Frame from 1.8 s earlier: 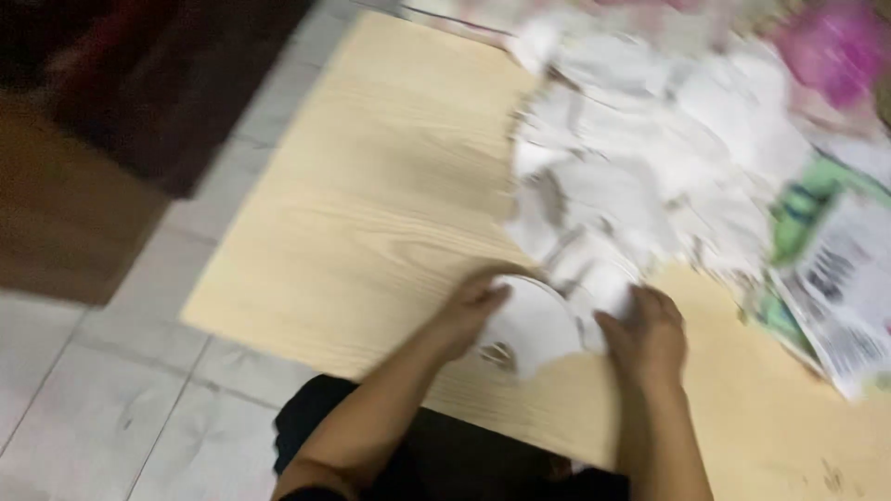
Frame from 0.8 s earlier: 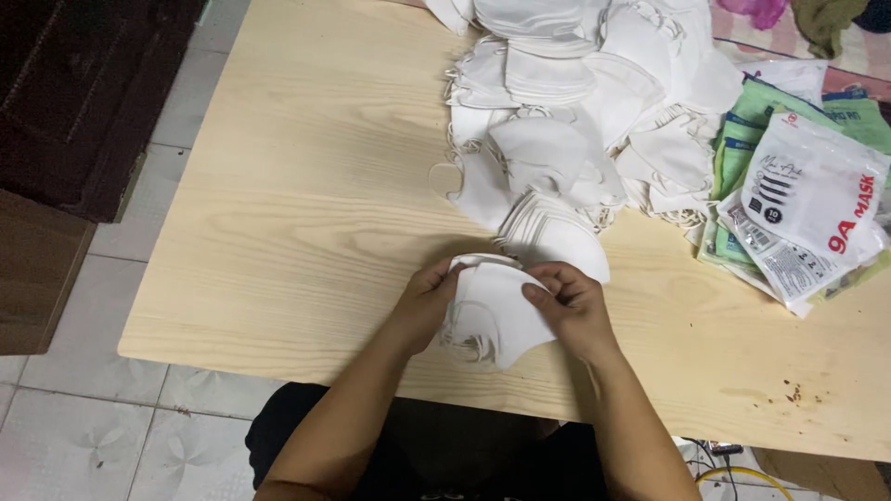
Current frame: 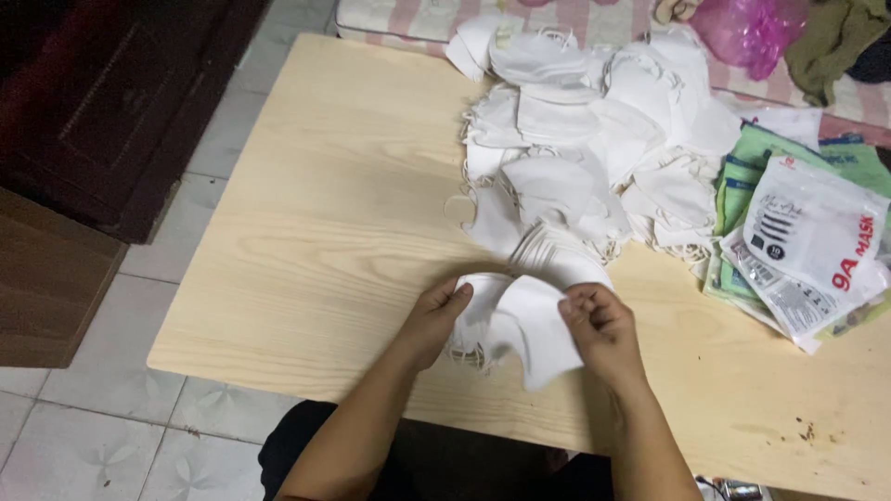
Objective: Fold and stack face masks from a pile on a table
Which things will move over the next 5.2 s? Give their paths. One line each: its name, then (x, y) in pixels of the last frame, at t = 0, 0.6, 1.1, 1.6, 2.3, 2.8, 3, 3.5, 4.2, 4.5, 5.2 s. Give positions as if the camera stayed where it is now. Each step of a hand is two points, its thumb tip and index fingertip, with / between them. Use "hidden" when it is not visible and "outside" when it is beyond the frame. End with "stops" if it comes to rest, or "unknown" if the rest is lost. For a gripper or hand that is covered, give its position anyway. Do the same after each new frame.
stack of white face masks: (477, 312) (501, 321) (494, 309) (489, 311) (470, 293) (492, 332) (494, 328) (502, 336) (501, 326) stops
white face mask: (533, 327) (507, 321) hidden hidden hidden hidden hidden hidden hidden hidden hidden
white face mask: hidden hidden (576, 280) (571, 276) (574, 295) (506, 331) (500, 326) (510, 336) hidden hidden hidden
white face mask: hidden hidden hidden hidden hidden hidden hidden hidden (571, 276) (573, 273) (504, 322)
left hand: (468, 279)/(481, 277) (484, 295)/(492, 287) (472, 282)/(480, 278) (469, 290)/(468, 261) (450, 287)/(469, 275) (483, 290)/(496, 301) (474, 288)/(487, 295) (479, 288)/(493, 303) (481, 292)/(482, 284) (471, 286)/(480, 281) (479, 288)/(492, 285)
right hand: (567, 304)/(566, 298) (543, 291)/(547, 284) (571, 298)/(612, 263) (573, 302)/(606, 270) (607, 292)/(619, 281) (530, 316)/(536, 300) (528, 305)/(528, 298) (531, 309)/(531, 301) (575, 291)/(607, 265) (590, 283)/(606, 277) (515, 321)/(521, 311)

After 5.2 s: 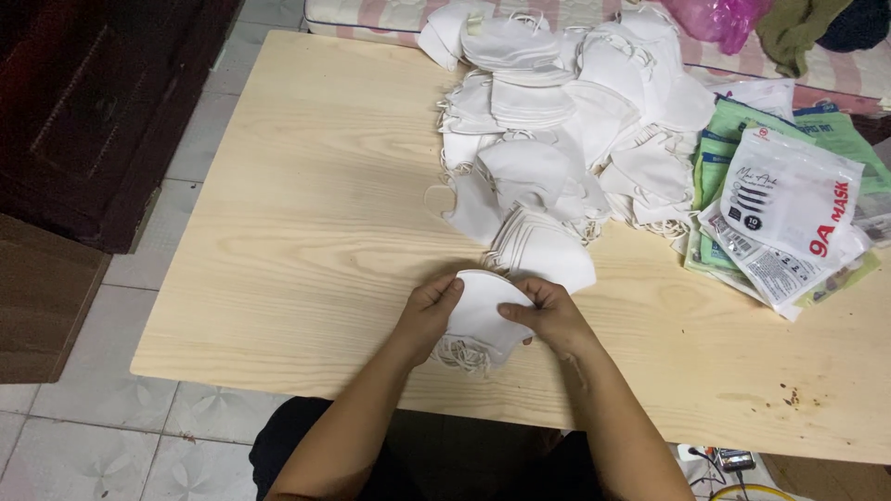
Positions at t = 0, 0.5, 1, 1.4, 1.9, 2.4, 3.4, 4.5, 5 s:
white face mask: hidden (557, 261) (553, 264) (531, 294) (494, 309) (509, 305) hidden hidden hidden
white face mask: hidden hidden hidden hidden hidden hidden (541, 256) (492, 313) hidden
right hand: (499, 310)/(504, 300) (555, 273)/(591, 243) (576, 267)/(586, 258) (559, 281)/(569, 261) (514, 295)/(521, 280) (534, 284)/(536, 279) (569, 266)/(580, 262) (532, 278)/(539, 272) (557, 280)/(569, 268)

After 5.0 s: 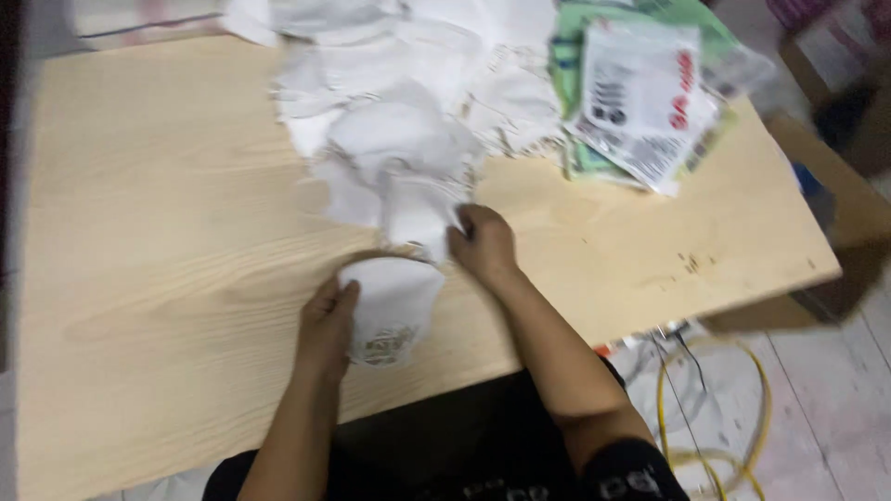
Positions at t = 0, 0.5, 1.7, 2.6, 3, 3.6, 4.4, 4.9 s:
white face mask: (423, 213) (385, 272) hidden hidden hidden hidden hidden hidden
white face mask: hidden (425, 205) (425, 205) (421, 217) (421, 215) (420, 215) (395, 287) hidden
left hand: (356, 284)/(358, 273) (338, 275)/(346, 267) (358, 292)/(363, 268) (363, 292)/(372, 276) (363, 295)/(371, 278) (364, 295)/(371, 276) (346, 271)/(363, 274) (362, 286)/(367, 285)
right hand: (451, 232)/(459, 215) (415, 266)/(413, 246) (447, 215)/(448, 193) (455, 212)/(455, 204) (453, 214)/(450, 204) (453, 223)/(458, 195) (422, 270)/(421, 258) (448, 226)/(463, 192)

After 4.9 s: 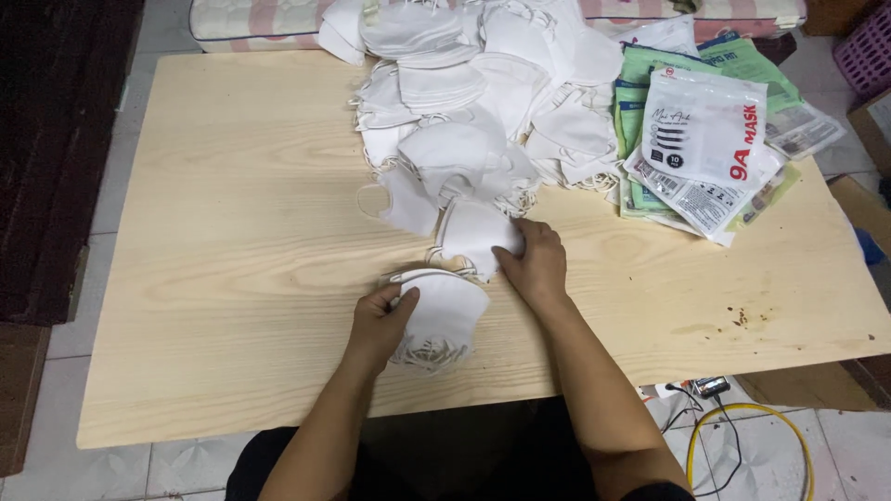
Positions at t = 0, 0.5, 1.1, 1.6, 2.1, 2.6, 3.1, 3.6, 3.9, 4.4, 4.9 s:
stack of white face masks: (440, 315) (437, 312) (436, 312) (428, 316) (434, 315) (436, 317) (416, 318) (435, 312) (435, 313) (425, 316) (437, 312)
white face mask: (479, 234) (478, 234) (482, 233) (456, 293) (446, 304) (446, 309) (468, 290) (446, 303) hidden hidden hidden
white face mask: hidden hidden hidden hidden hidden hidden hidden (476, 227) (481, 232) (462, 294) (450, 303)
left hand: (409, 295)/(414, 294) (406, 283)/(410, 272) (404, 286)/(416, 273) (394, 280)/(409, 274) (397, 277)/(416, 276) (399, 279)/(414, 277) (392, 276)/(412, 277) (409, 283)/(417, 280) (405, 287)/(415, 279) (402, 283)/(412, 279) (409, 287)/(418, 280)
right hand: (499, 250)/(517, 221) (517, 234)/(517, 229) (515, 232)/(517, 221) (485, 267)/(483, 247) (473, 282)/(474, 270) (468, 286)/(466, 274) (492, 260)/(493, 253) (495, 241)/(504, 219) (510, 237)/(517, 228) (486, 266)/(489, 257) (487, 246)/(500, 234)

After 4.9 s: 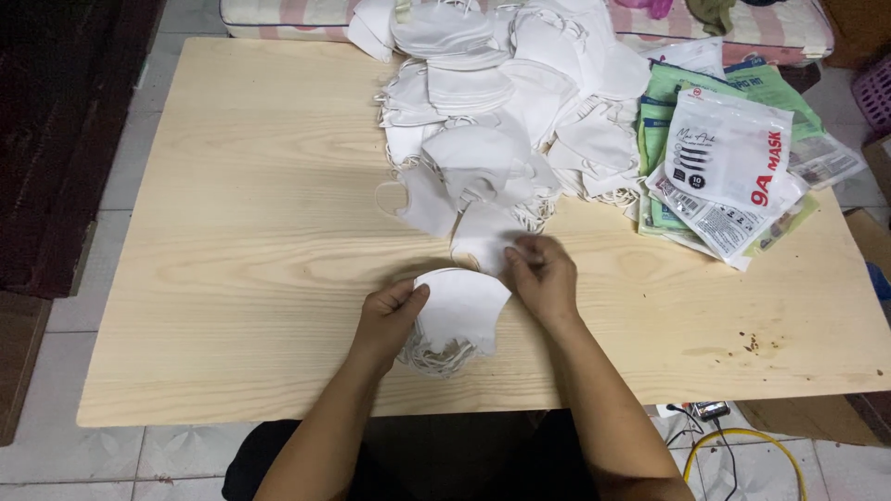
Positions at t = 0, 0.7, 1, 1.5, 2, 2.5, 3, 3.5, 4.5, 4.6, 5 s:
stack of white face masks: (458, 315) (454, 320) (462, 317) (448, 320) (482, 255) (500, 226) stops
small stack of white face masks: hidden hidden hidden (366, 259) (408, 299) (442, 303) (431, 303) (454, 313) (440, 297) (439, 300) (429, 292)
white face mask: (487, 237) (505, 251) (471, 308) hidden hidden hidden hidden hidden hidden hidden hidden
white face mask: hidden hidden hidden hidden hidden (505, 245) (471, 310) (460, 315) hidden hidden hidden
white face mask: hidden hidden hidden hidden hidden hidden hidden (525, 243) (513, 257) (510, 279) (470, 329)
left hand: (424, 287)/(433, 281) (423, 298)/(432, 283) (428, 288)/(434, 285) (313, 250)/(325, 245) (364, 271)/(370, 268) (408, 280)/(427, 282) (414, 283)/(433, 280) (430, 290)/(443, 280) (403, 277)/(420, 273) (401, 281)/(417, 277) (416, 285)/(430, 279)
right hand: (506, 252)/(518, 241) (540, 243)/(542, 240) (493, 285)/(496, 281) (460, 305)/(472, 255) (495, 268)/(502, 218) (513, 242)/(513, 222) (477, 285)/(476, 280) (461, 290)/(459, 286) (546, 238)/(554, 234) (531, 254)/(538, 245) (470, 296)/(474, 287)

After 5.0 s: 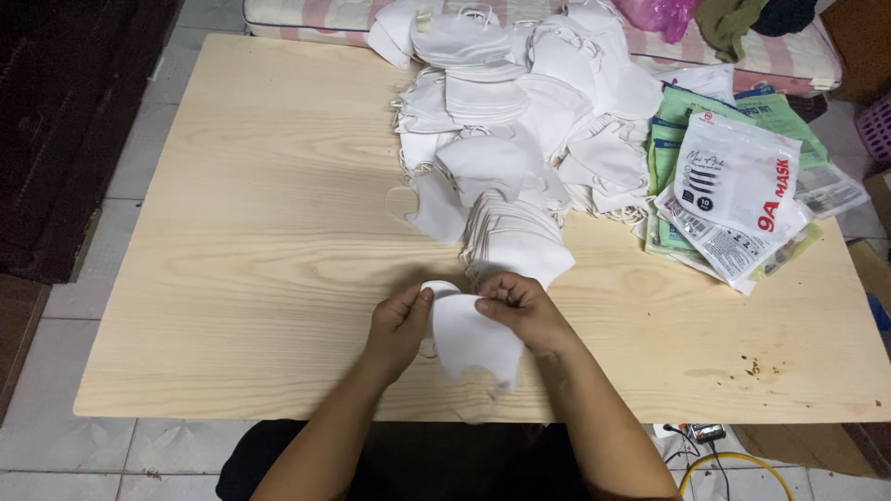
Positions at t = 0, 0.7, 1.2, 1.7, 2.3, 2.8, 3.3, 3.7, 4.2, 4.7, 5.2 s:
small stack of white face masks: (437, 299) (461, 326) (459, 324) (451, 318) (446, 318) (459, 328) (443, 303) (406, 280) (435, 309) (468, 341) (462, 331)
white face mask: hidden hidden (515, 261) (521, 266) (474, 339) (464, 332) hidden hidden hidden hidden hidden
white face mask: hidden hidden hidden hidden hidden (542, 296) (542, 296) (539, 301) (518, 337) (495, 341) hidden
left hand: (424, 291)/(439, 286) (432, 292)/(448, 291) (435, 295)/(448, 289) (424, 291)/(436, 285) (423, 290)/(436, 283) (431, 291)/(445, 286) (417, 281)/(422, 268) (380, 268)/(382, 251) (423, 297)/(435, 285) (433, 304)/(452, 300) (429, 298)/(439, 292)
right hand: (478, 305)/(482, 296) (473, 295)/(476, 287) (518, 272)/(536, 231) (548, 255)/(555, 252) (471, 306)/(472, 296) (467, 300)/(471, 293) (499, 291)/(517, 260) (505, 291)/(508, 287) (487, 323)/(480, 311) (469, 328)/(463, 316) (528, 265)/(545, 236)

